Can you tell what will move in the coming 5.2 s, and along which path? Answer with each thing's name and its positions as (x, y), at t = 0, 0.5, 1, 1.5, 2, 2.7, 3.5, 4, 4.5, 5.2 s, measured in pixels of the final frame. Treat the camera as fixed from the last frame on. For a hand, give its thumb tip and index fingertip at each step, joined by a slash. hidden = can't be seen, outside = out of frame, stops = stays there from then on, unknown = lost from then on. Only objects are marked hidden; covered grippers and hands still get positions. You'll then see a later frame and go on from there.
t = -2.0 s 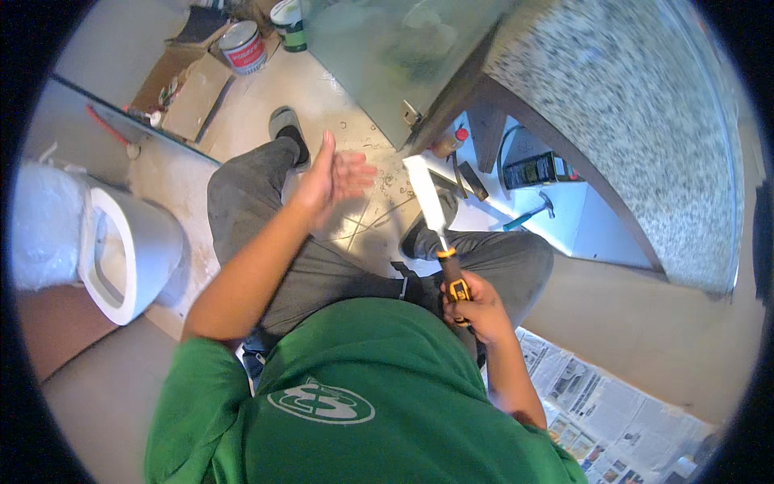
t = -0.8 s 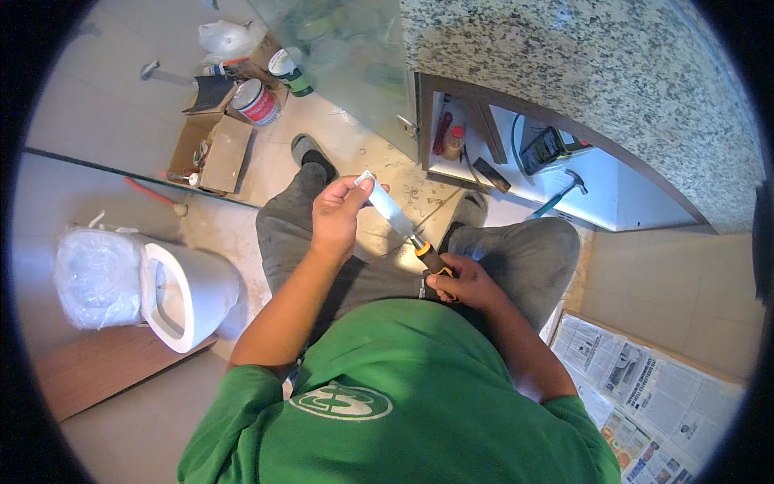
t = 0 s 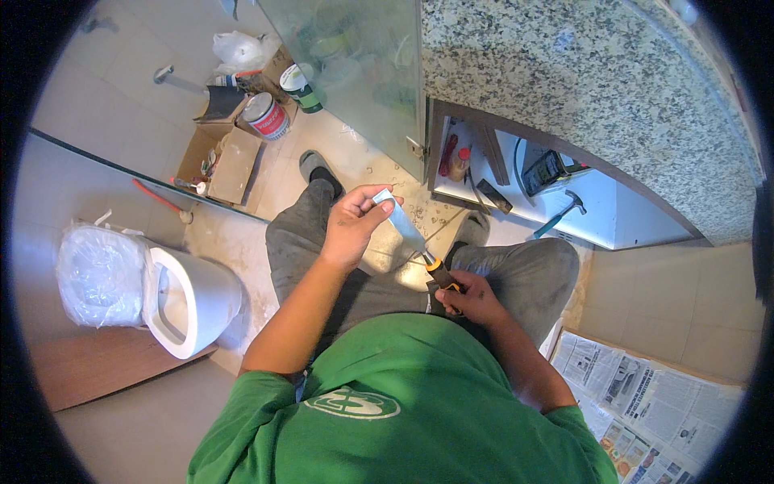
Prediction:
chisel with black and yellow handle: (427, 257) (424, 255) (427, 250) (443, 243) (458, 240) (497, 192) (487, 186) (625, 55) hidden outside
small black chisel tip cap: hidden outside outside hidden hidden (418, 46) (413, 83) outside outside outside
left hand: (390, 206)/(389, 188) (383, 195)/(381, 192) (375, 185)/(376, 191) unknown
right hand: (435, 294)/(439, 293) (434, 294)/(438, 294) (437, 288)/(439, 287) (440, 282)/(446, 274) (447, 278)/(452, 271) (507, 259)/(530, 226) (499, 249)/(519, 213) (642, 163)/(655, 122) unknown

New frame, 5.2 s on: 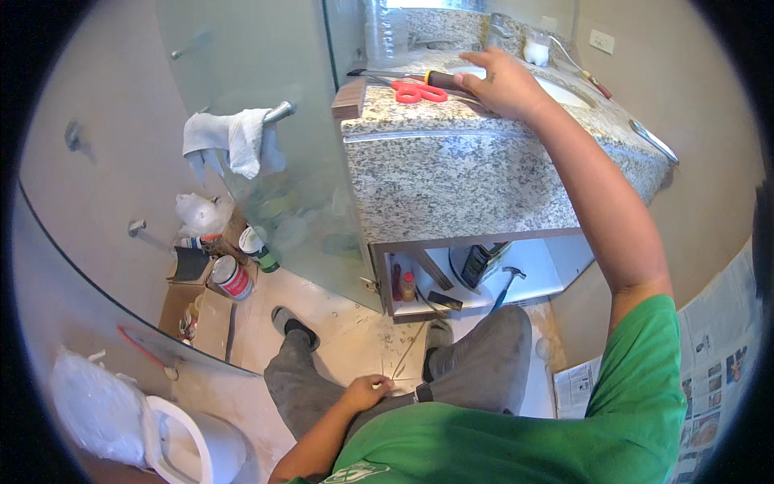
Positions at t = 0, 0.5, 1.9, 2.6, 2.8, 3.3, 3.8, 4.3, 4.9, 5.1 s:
smartphone: (654, 140) (654, 140) (654, 140) (654, 140) (654, 140) (654, 140) (654, 140) (654, 140) (639, 162) (645, 148)
left hand: (388, 385)/(386, 383) (406, 451)/(459, 433) (371, 292)/(367, 283) (363, 267)/(355, 257) (359, 277)/(354, 271) (361, 327)/(345, 319) (357, 310)/(345, 314) (659, 161)/(646, 151) (629, 173)/(632, 156) (639, 161)/(644, 145)
right hand: (460, 77)/(464, 58) (483, 334)/(493, 312) (536, 316)/(542, 305) (472, 328)/(478, 311) (474, 321)/(480, 314) (455, 377)/(459, 368) outside (599, 417)/(591, 425) outside outside

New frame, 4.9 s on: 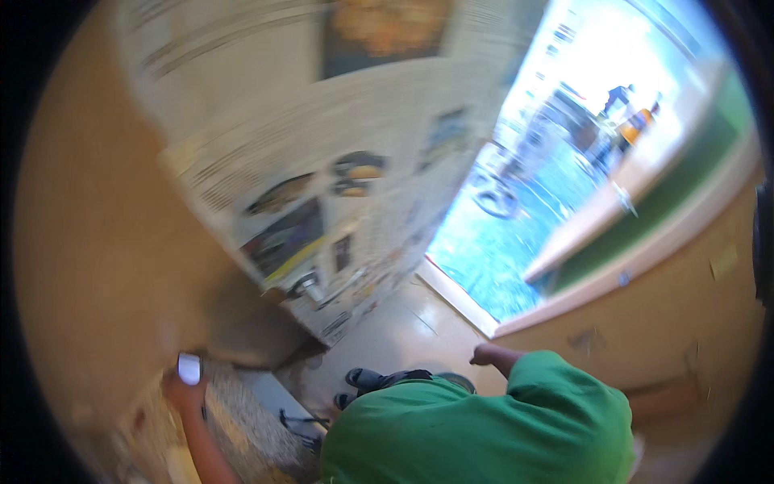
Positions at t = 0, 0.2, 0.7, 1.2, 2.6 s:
smartphone: (189, 370) (188, 379) (320, 379) (365, 366) (532, 232)
left hand: (206, 381)/(179, 371) (202, 383)/(176, 372) (338, 397)/(315, 372) (376, 360)/(358, 358) (528, 251)/(525, 223)
right hand: (466, 363)/(477, 361) (459, 368)/(464, 366) (463, 365)/(468, 365) (490, 319)/(491, 322) (561, 286)/(560, 292)

